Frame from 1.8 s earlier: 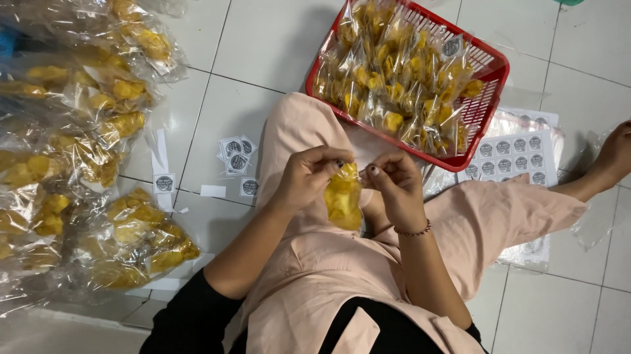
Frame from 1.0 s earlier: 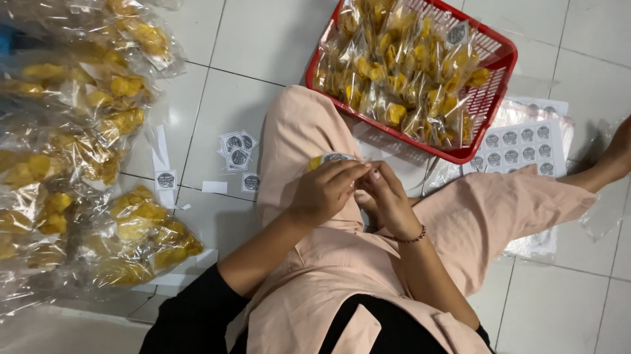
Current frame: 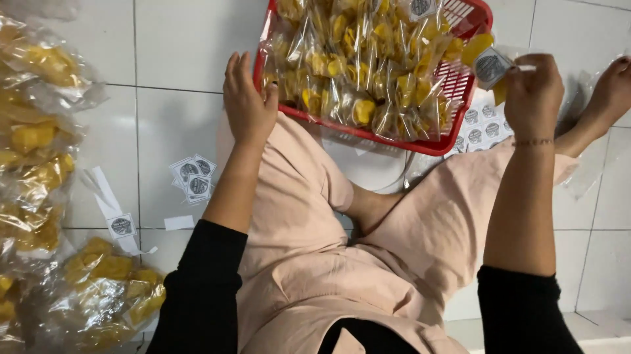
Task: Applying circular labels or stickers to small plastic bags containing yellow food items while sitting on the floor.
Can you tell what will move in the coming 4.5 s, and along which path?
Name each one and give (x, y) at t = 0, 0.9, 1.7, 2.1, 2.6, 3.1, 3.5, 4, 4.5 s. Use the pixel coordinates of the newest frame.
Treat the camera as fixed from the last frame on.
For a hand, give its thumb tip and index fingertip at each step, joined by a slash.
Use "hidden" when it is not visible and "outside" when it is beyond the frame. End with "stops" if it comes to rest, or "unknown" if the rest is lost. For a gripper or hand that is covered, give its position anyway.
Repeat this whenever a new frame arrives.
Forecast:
small clear bag of yellow chips: (488, 67) (425, 45) (421, 41) stops
small clear bag of yellow chips: (452, 49) hidden (481, 38) (510, 44) (356, 162) (321, 187) (315, 191) (315, 176) (276, 147)
left hand: (270, 89)/(247, 55) (260, 92)/(244, 61) (265, 92)/(250, 63) (268, 95)/(255, 67) (366, 176)/(340, 104) (312, 195)/(312, 151) (303, 201)/(310, 162) (300, 203)/(306, 165) (278, 183)/(259, 149)
right hand: (512, 75)/(516, 64) (452, 51)/(445, 49) (533, 34)/(536, 30) (584, 28)/(588, 26) (410, 158)/(400, 154) (358, 214)/(367, 208) (395, 196)/(383, 197) (391, 188)/(368, 172) (419, 165)/(423, 137)

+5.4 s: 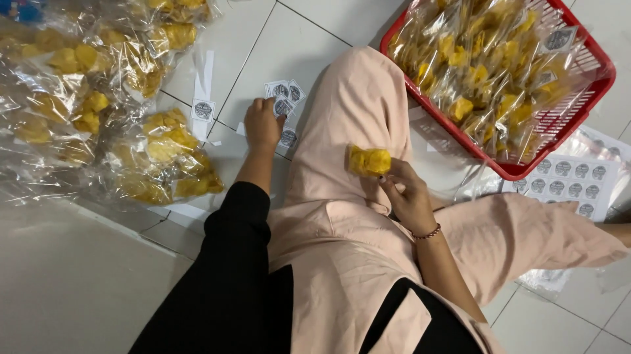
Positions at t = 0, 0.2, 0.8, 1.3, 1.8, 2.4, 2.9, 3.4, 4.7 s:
small clear bag of yellow chips: (372, 162) (371, 162) (374, 165) (379, 164) (389, 156) (390, 140) (392, 143) (393, 140) (396, 120)
white paper label with round black logo: (283, 107) (283, 107) (301, 73) (393, 139) (398, 135) (517, 127) (474, 145) (447, 147) (434, 128)
left hand: (282, 118)/(272, 101) (282, 114)/(271, 102) (300, 87)/(300, 95) (375, 147)/(367, 151) (382, 145)/(387, 127) (365, 159)/(373, 121) (367, 159)/(375, 124) (365, 154)/(379, 115) (385, 128)/(378, 96)
right hand: (382, 177)/(385, 160) (382, 176)/(385, 161) (393, 171)/(384, 174) (398, 165)/(387, 174) (399, 157)/(390, 158) (515, 143)/(524, 135) (485, 149)/(491, 145) (469, 156)/(468, 140) (447, 145)/(450, 132)

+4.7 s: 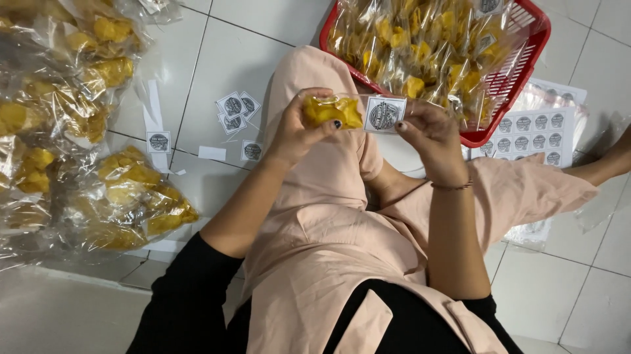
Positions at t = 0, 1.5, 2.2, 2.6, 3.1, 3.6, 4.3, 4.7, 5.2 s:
small clear bag of yellow chips: (347, 112) (352, 124) (352, 125) (356, 127) (355, 127) (347, 114) (365, 164) (376, 163) (359, 168)
white paper label with round black logo: (385, 114) (376, 127) (375, 128) (377, 129) (372, 126) (343, 113) (363, 156) hidden hidden
left hand: (336, 123)/(325, 90) (341, 119)/(338, 99) (354, 136)/(345, 105) (337, 117)/(347, 101) (339, 119)/(351, 99) (308, 97)/(322, 95) (351, 130)/(359, 151) (355, 153)/(355, 120) (357, 138)/(369, 129)
right hand: (401, 128)/(403, 115) (388, 125)/(394, 121) (387, 131)/(392, 124) (401, 125)/(406, 125) (391, 128)/(407, 111) (440, 131)/(447, 129) (400, 178)/(395, 156) (389, 153)/(396, 150) (384, 149)/(388, 143)

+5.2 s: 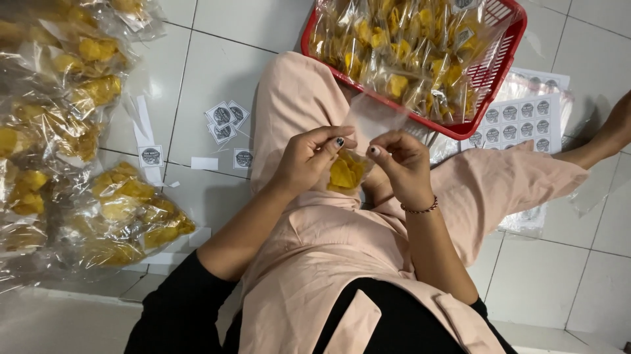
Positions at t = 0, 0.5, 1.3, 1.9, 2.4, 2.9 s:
small clear bag of yellow chips: (347, 169) (353, 163) (350, 132) (452, 98) (496, 52) (467, 81)
white paper label with round black logo: hidden hidden hidden (458, 98) (502, 49) hidden
left hand: (341, 139)/(353, 130) (332, 142)/(346, 150) (342, 154)/(344, 118) (356, 107)/(376, 82) (310, 53)/(300, 19) (314, 52)/(305, 26)
right hand: (371, 148)/(374, 142) (389, 147)/(373, 137) (374, 137)/(389, 134) (465, 109)/(474, 109) (500, 51)/(507, 56) (475, 78)/(475, 82)

